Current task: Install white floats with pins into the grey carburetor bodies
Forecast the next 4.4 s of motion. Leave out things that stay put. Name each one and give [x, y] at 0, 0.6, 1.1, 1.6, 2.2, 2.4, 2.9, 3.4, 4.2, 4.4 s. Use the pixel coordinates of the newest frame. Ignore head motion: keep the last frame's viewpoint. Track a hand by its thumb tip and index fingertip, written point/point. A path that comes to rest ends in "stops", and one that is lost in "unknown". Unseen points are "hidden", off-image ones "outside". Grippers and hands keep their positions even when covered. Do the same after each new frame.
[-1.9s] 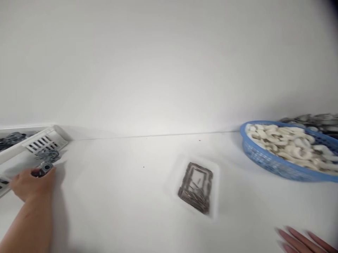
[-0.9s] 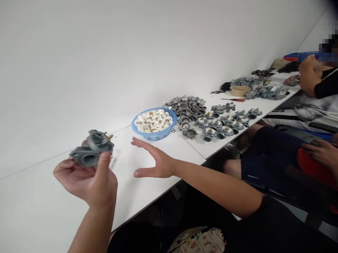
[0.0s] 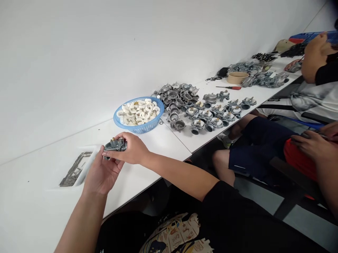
grey carburetor body: [115, 147] [126, 151] [127, 154] [127, 155] [115, 153] [115, 149] [117, 143] [115, 143] [123, 144] [121, 143]
left hand: [105, 145]/[113, 143] [115, 153]/[128, 148] [137, 167]/[126, 147] [134, 163]/[121, 151] [120, 159]/[115, 147] [118, 155]/[115, 144] [118, 148]/[114, 140] [114, 148]/[111, 140] [116, 151]/[117, 140] [123, 153]/[122, 139]
right hand: [105, 157]/[115, 141] [119, 160]/[128, 149] [123, 159]/[130, 151] [124, 162]/[127, 152] [121, 161]/[118, 149] [123, 160]/[118, 148] [124, 112]/[126, 114] [130, 126]/[134, 123] [116, 120]/[119, 118] [117, 126]/[120, 116]

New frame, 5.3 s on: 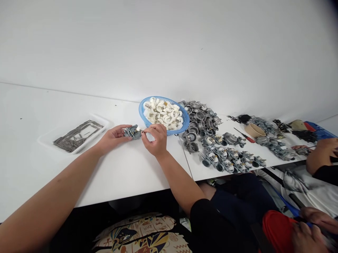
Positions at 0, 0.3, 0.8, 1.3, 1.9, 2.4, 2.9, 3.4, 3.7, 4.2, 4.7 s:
white plastic float: [138, 129] [137, 130] [137, 131] [136, 132] [134, 130] [130, 130] stops
left hand: [132, 138]/[132, 127] [130, 134]/[127, 129] [128, 132]/[124, 131] [122, 130]/[121, 136] [126, 131]/[123, 139] [133, 138]/[126, 121] [134, 136]/[131, 127] [134, 137]/[132, 127] [134, 137]/[133, 127] [135, 138]/[131, 129] [135, 137]/[131, 129]
right hand: [144, 132]/[144, 133] [143, 132]/[143, 134] [143, 134]/[143, 135] [141, 134]/[142, 136] [139, 130]/[140, 132] [135, 129]/[135, 130] [137, 133]/[135, 134] [136, 138]/[135, 136] [137, 138]/[135, 132] [138, 137]/[131, 129] [137, 137]/[133, 135]

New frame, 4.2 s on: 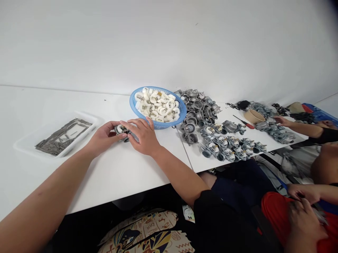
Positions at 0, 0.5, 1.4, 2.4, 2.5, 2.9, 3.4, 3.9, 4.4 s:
thin metal pin: hidden hidden hidden hidden hidden hidden [63, 129] [125, 132] [133, 128]
left hand: [127, 134]/[124, 125] [127, 133]/[123, 125] [127, 132]/[124, 120] [64, 137]/[69, 127] [65, 142]/[71, 133] [65, 141]/[66, 138] [67, 135]/[67, 130] [124, 129]/[115, 130] [128, 131]/[124, 120]
right hand: [131, 133]/[122, 124] [130, 133]/[126, 131] [125, 133]/[124, 128] [130, 134]/[127, 126] [130, 134]/[128, 123] [129, 134]/[126, 122] [129, 135]/[126, 124] [128, 132]/[129, 133] [135, 128]/[134, 131]

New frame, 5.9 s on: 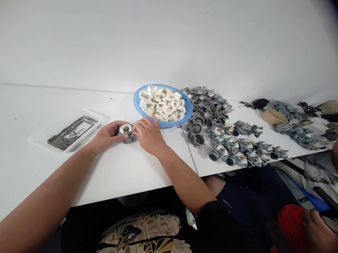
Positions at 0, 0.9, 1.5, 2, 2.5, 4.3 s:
right hand: [138, 129]/[136, 133] [136, 131]/[135, 134] [133, 130]/[132, 133] [134, 130]/[132, 133] [133, 130]/[131, 132] [137, 135]/[130, 127]

